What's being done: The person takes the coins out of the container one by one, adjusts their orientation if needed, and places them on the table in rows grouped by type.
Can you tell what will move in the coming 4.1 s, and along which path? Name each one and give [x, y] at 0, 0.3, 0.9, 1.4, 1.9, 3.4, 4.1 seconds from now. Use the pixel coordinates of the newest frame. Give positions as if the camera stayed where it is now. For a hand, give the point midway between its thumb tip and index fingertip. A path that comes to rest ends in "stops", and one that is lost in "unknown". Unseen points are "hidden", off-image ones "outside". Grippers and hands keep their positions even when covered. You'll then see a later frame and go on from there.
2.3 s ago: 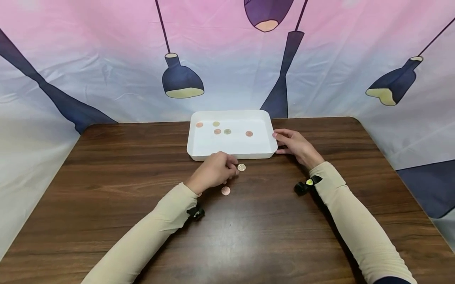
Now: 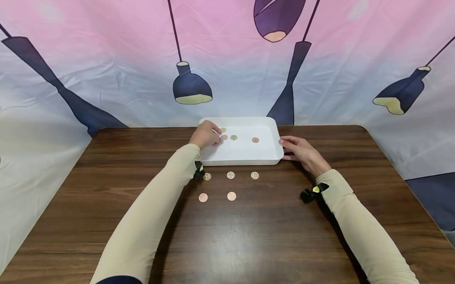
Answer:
copper coin: [224, 137] [225, 138] [225, 138] [224, 138] [225, 139] [227, 142] [236, 152]
left hand: [215, 138] [219, 138] [219, 138] [218, 139] [221, 139] [222, 142] [233, 154]

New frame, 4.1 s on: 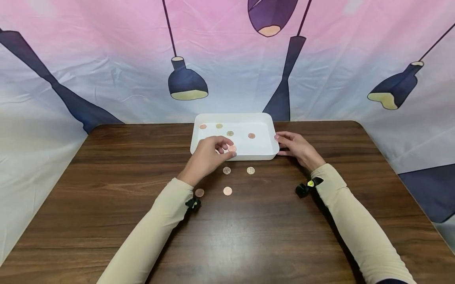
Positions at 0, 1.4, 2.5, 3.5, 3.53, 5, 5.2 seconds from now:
copper coin: [232, 148] [252, 189] stops
left hand: [228, 150] [245, 191] [247, 192] [189, 129] [187, 130] [188, 137] [187, 137]
right hand: [269, 135] [269, 135] [269, 135] [269, 136] [269, 136] [271, 130] [267, 124]

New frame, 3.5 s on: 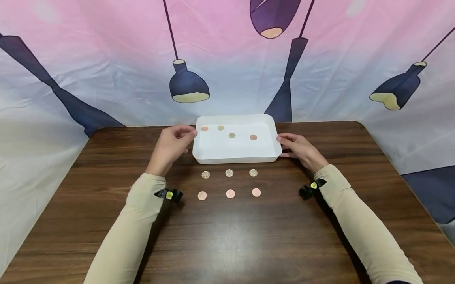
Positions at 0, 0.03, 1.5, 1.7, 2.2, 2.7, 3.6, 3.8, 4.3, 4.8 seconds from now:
right hand: [271, 137] [271, 137] [273, 132] [269, 126] [252, 134] [246, 136] [246, 138] [247, 138] [246, 138] [243, 137]

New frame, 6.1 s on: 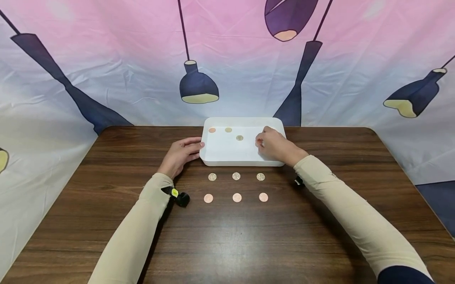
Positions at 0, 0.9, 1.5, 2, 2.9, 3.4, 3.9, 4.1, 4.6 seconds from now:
copper coin: [259, 142] [270, 146] [278, 164] [286, 193] stops
right hand: [255, 146] [265, 148] [274, 166] [282, 194] [285, 195] [284, 196] [282, 188] [282, 167] [257, 141]

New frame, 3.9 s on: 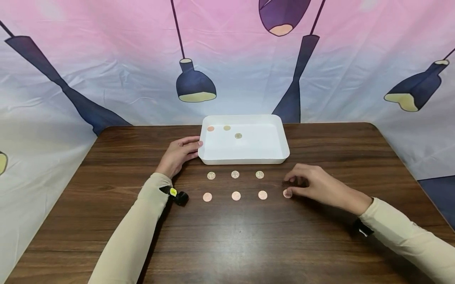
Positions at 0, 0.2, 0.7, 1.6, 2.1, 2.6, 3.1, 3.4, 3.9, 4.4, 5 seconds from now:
right hand: [281, 186] [280, 165] [255, 139] [236, 132] [231, 135] [231, 136] [231, 138] [232, 139] [234, 144] stops

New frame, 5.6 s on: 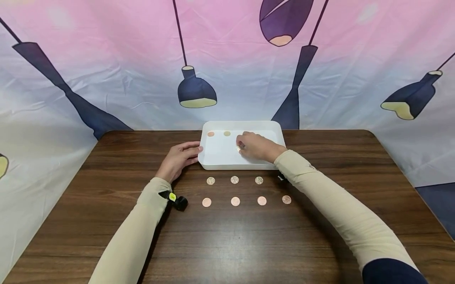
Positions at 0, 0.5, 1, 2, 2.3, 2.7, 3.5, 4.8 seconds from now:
gold coin: [240, 148] [238, 147] [239, 151] [239, 153] [238, 154] [239, 154] [242, 154] [276, 159]
right hand: [234, 150] [231, 150] [232, 151] [231, 157] [230, 156] [231, 156] [235, 157] [270, 162]

